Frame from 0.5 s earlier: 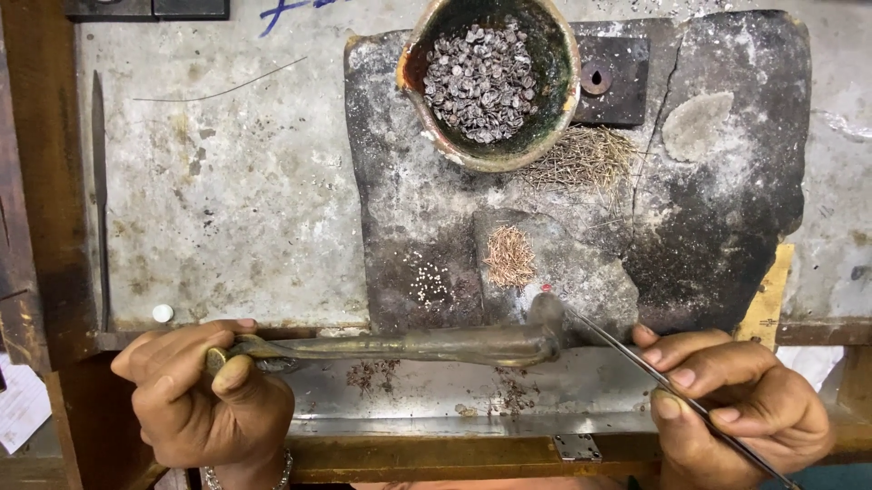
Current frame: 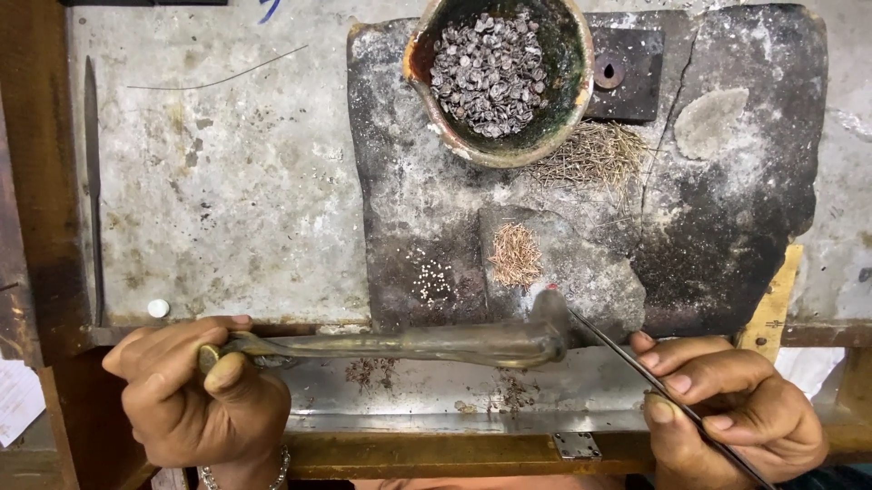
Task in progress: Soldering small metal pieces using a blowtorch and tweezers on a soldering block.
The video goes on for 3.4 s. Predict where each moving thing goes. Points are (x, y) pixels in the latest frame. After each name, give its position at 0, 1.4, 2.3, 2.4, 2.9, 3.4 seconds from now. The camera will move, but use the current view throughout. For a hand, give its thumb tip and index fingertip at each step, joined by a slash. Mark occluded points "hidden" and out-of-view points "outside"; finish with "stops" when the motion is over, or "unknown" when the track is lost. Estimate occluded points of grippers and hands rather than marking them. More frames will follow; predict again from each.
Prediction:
brass blowtorch: (402, 346) (409, 340) (368, 335) stops
left hand: (223, 364)/(207, 349) (232, 358)/(221, 340) (193, 363)/(170, 351) (189, 362)/(168, 351) (191, 364)/(167, 351) (189, 367)/(162, 356)
right hand: (662, 402)/(714, 425) (657, 405)/(710, 425) (654, 403)/(709, 425) (654, 402)/(710, 427) (680, 415)/(735, 428) (649, 393)/(704, 414)

